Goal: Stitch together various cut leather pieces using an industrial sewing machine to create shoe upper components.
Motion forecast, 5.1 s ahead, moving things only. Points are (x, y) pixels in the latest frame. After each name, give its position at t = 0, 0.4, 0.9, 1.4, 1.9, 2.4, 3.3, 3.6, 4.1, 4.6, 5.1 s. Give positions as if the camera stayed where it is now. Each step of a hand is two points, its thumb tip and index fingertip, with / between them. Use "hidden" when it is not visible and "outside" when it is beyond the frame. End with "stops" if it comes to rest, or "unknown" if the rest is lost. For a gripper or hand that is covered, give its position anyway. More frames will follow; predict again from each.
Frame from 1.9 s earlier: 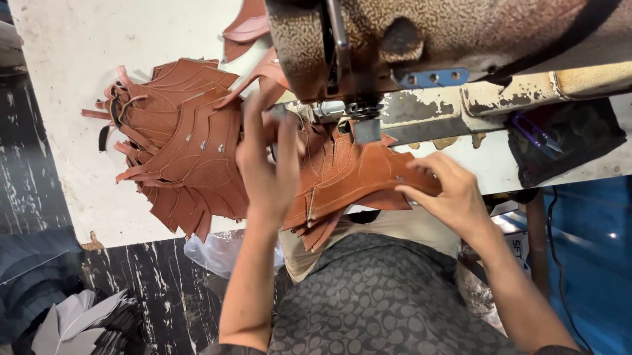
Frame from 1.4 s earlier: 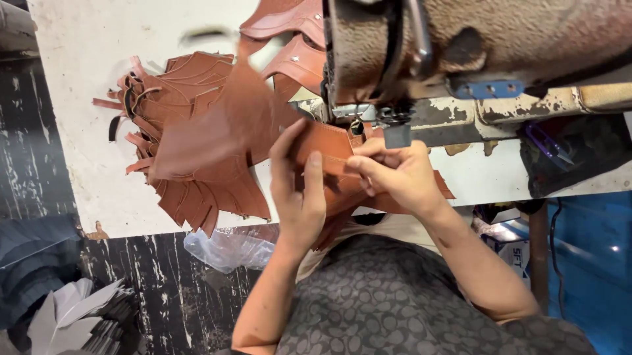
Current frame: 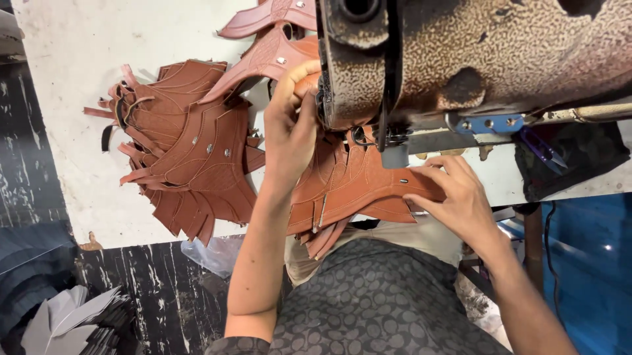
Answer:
brown leather shoe upper: (267, 59) (248, 70) (248, 70) (248, 70) hidden hidden hidden hidden hidden hidden hidden
brown leather shoe upper: (375, 182) (378, 178) (267, 148) (263, 100) (260, 57) (270, 51) (270, 51) (270, 51) hidden hidden hidden
brown leather shoe upper: hidden hidden hidden hidden (337, 179) (314, 185) (262, 93) (265, 74) (264, 54) (272, 63) (272, 63)
brown leather shoe upper: hidden hidden hidden hidden hidden hidden (341, 199) (341, 199) (343, 197) (280, 152) (264, 100)
left hand: (314, 89)/(317, 65) (350, 212)/(342, 185) (339, 187)/(313, 154) (314, 143)/(310, 118) (311, 97)/(308, 77) (353, 205)/(326, 169) (316, 128)/(315, 104) (312, 107)/(321, 89) (310, 93)/(305, 62) (344, 187)/(317, 152) (317, 141)/(311, 115)
right hand: (408, 201)/(418, 168) (412, 197)/(419, 163) (357, 171)/(355, 172) (342, 141)/(337, 142) (360, 140)/(355, 142) (382, 170)/(380, 167) (344, 140)/(342, 138) (347, 142)/(341, 142) (382, 217)/(390, 184) (354, 165)/(348, 156) (343, 141)/(340, 137)

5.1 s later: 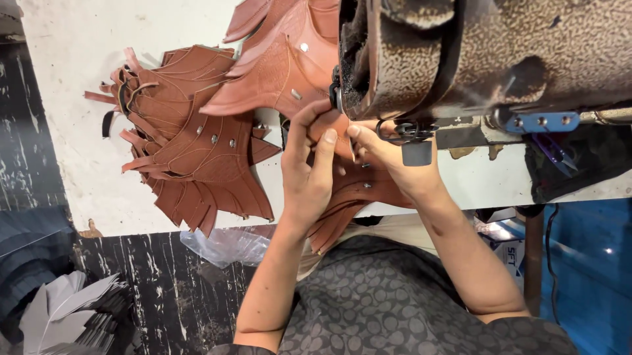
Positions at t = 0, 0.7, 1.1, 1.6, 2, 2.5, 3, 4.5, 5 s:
brown leather shoe upper: (281, 84) (305, 36) (305, 36) (305, 36) hidden hidden hidden hidden hidden
brown leather shoe upper: hidden (351, 165) (281, 141) (286, 80) (296, 30) (301, 46) (301, 46) hidden hidden
brown leather shoe upper: hidden hidden hidden (351, 186) (349, 182) (325, 176) (276, 104) (315, 49) (315, 49)
brown leather shoe upper: hidden hidden hidden hidden hidden hidden hidden (315, 173) (275, 103)
left hand: (330, 131)/(325, 103) (333, 118)/(321, 79) (349, 168)/(324, 130) (330, 122)/(328, 96) (333, 69)/(338, 48) (361, 199)/(340, 164) (329, 141)/(329, 110) (372, 203)/(339, 162) (333, 138)/(329, 111)
right hand: (357, 132)/(353, 128) (397, 181)/(412, 158) (364, 153)/(360, 147) (359, 130)/(354, 131) (401, 188)/(410, 166) (382, 176)/(383, 165) (360, 139)/(354, 138) (374, 178)/(368, 166) (358, 138)/(350, 132)

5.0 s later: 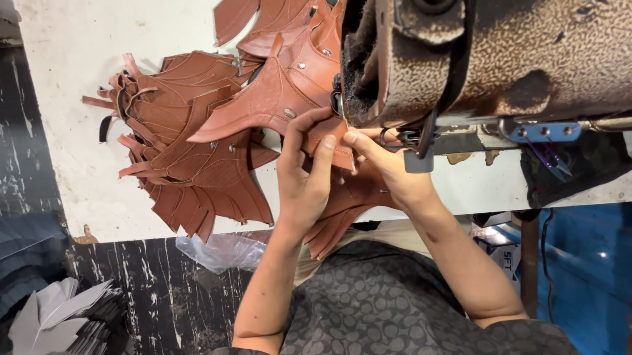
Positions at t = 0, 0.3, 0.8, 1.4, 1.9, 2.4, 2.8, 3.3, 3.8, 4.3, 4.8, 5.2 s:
brown leather shoe upper: (275, 104) (279, 92) (290, 35) (311, 52) (311, 52) hidden hidden hidden hidden hidden hidden hidden
brown leather shoe upper: (357, 192) (357, 192) (362, 184) (311, 177) (281, 93) (286, 53) (307, 52) (307, 52) hidden hidden hidden hidden
brown leather shoe upper: hidden hidden hidden hidden hidden (344, 156) (345, 156) (282, 102) (278, 54) (299, 33) (299, 33) hidden
brown leather shoe upper: hidden hidden hidden hidden hidden (349, 174) (349, 174) (349, 174) (349, 174) (358, 168) (286, 97) (277, 57)
left hand: (332, 138)/(328, 113) (329, 127)/(325, 104) (332, 71)/(332, 45) (376, 206)/(349, 166) (331, 139)/(326, 112) (322, 87)/(324, 69) (329, 148)/(312, 119) (327, 148)/(322, 116) (321, 103)/(321, 78) (340, 161)/(323, 124) (329, 143)/(323, 114) (327, 106)/(326, 84)
right hand: (356, 139)/(348, 134) (354, 137)/(351, 135) (391, 170)/(395, 157) (373, 183)/(368, 176) (357, 139)/(351, 135) (383, 139)/(379, 133) (394, 157)/(395, 147) (356, 146)/(352, 151) (383, 140)/(377, 138) (396, 161)/(392, 155) (359, 137)/(358, 137) (358, 132)/(354, 131)

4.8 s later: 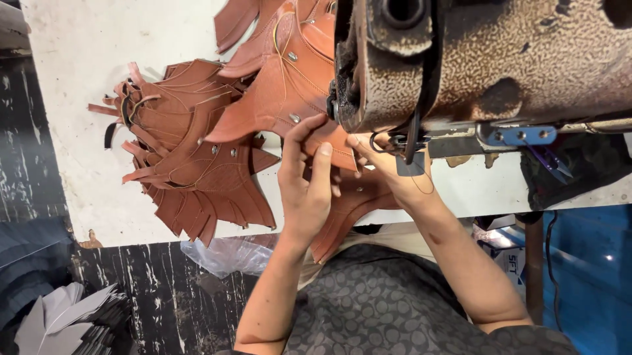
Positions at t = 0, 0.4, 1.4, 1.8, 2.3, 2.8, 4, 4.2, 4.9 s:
brown leather shoe upper: (281, 104) (273, 64) (281, 47) (281, 47) (281, 47) (281, 47) hidden hidden hidden
brown leather shoe upper: (348, 194) (348, 194) (279, 132) (276, 107) (276, 56) (290, 62) hidden hidden hidden
brown leather shoe upper: hidden hidden (354, 199) (354, 199) (357, 189) (341, 191) (279, 37) (280, 24) (290, 45)
brown leather shoe upper: hidden hidden hidden hidden hidden hidden (355, 183) (358, 180) (275, 133)
left hand: (326, 148)/(320, 119) (324, 112)/(322, 90) (338, 165)/(322, 130) (329, 141)/(325, 110) (325, 85)/(327, 68) (359, 197)/(338, 164) (325, 80)/(328, 63) (324, 72)/(330, 51) (342, 175)/(313, 137)
right hand: (357, 141)/(356, 142) (355, 137)/(352, 136) (366, 154)/(360, 155) (353, 142)/(350, 139) (392, 162)/(391, 151) (387, 174)/(382, 168) (361, 137)/(352, 129) (374, 160)/(374, 147) (365, 158)/(359, 153)

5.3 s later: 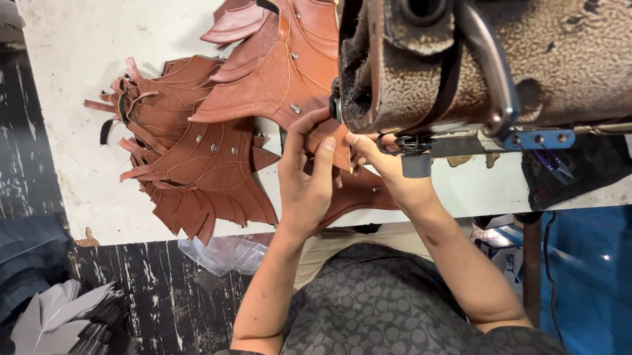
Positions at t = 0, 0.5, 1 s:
brown leather shoe upper: (276, 91) (274, 52) (282, 48)
left hand: (330, 140)/(326, 113) (324, 91)/(324, 72) (335, 179)/(324, 152)
right hand: (355, 142)/(353, 140) (360, 141)/(353, 138) (401, 194)/(413, 177)

